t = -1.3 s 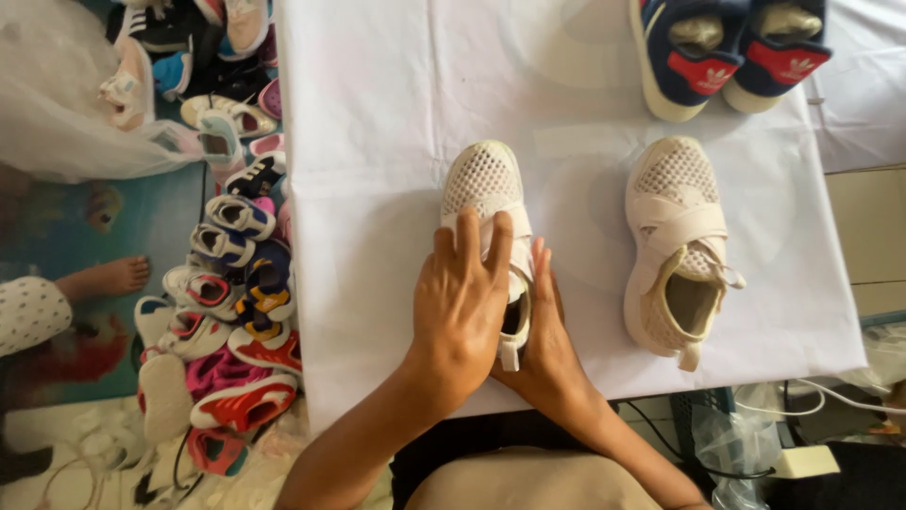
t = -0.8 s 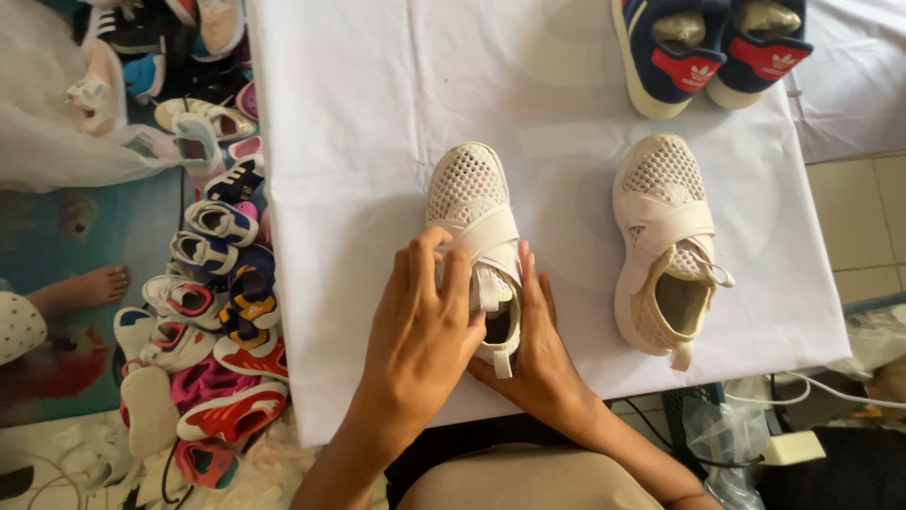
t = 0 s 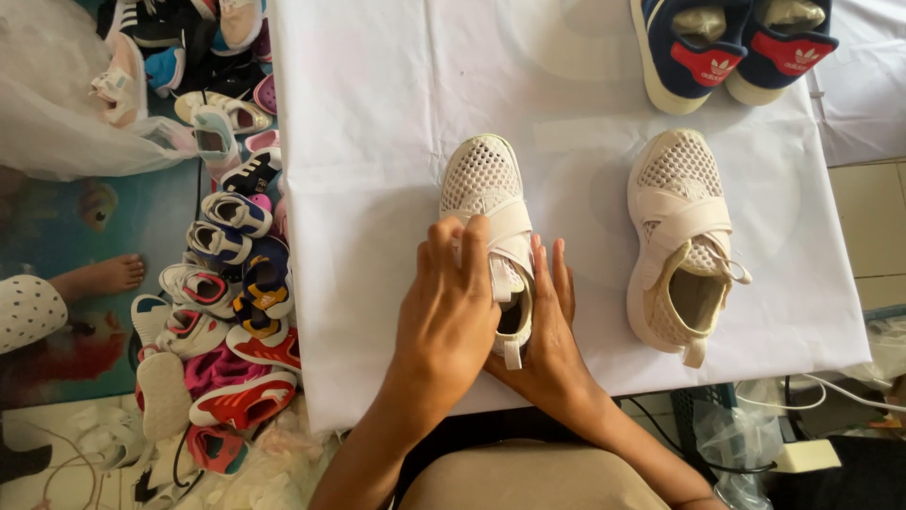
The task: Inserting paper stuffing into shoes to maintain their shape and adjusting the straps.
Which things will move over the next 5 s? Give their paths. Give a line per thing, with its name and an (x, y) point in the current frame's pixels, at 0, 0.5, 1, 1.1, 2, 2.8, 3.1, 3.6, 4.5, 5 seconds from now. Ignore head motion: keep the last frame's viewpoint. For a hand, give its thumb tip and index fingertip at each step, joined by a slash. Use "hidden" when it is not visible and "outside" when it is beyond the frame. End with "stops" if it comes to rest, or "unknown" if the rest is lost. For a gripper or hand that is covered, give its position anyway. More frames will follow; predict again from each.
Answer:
left hand: (480, 304)/(484, 226) (561, 372)/(509, 305) (567, 343)/(500, 282) (563, 348)/(500, 282) (583, 366)/(510, 299) (580, 391)/(517, 318) (574, 394)/(513, 311) (557, 361)/(510, 313) (468, 293)/(483, 193) (481, 295)/(454, 201)
right hand: (470, 338)/(543, 255) (494, 329)/(543, 252) (493, 329)/(536, 255) (493, 328)/(539, 254) (517, 329)/(544, 247) (502, 316)/(525, 259) (503, 317)/(540, 252) (504, 347)/(535, 253) (509, 301)/(537, 291) (514, 310)/(548, 298)

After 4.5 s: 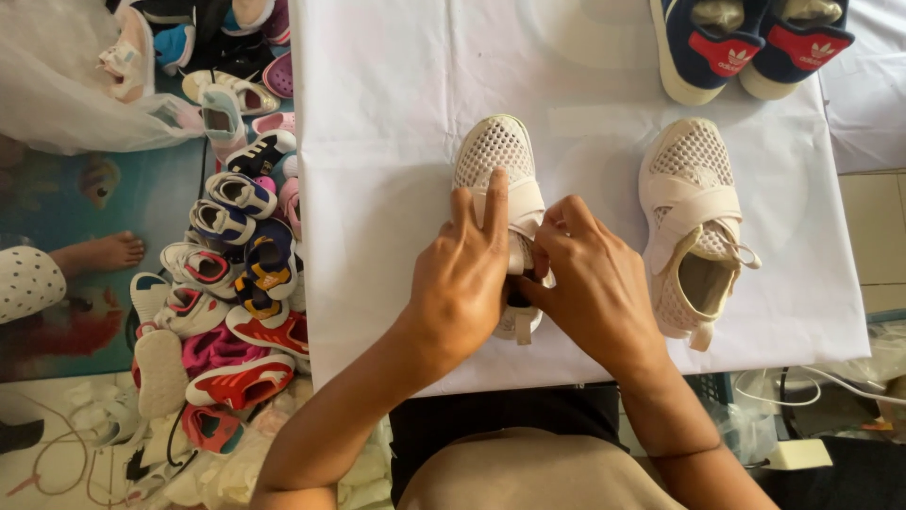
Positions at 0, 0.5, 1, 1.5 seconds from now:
left hand: (479, 274)/(499, 173) (492, 274)/(470, 179) (490, 276)/(470, 187) (488, 271)/(471, 216)
right hand: (520, 281)/(548, 272) (524, 291)/(559, 279) (529, 272)/(560, 271) (526, 286)/(520, 264)

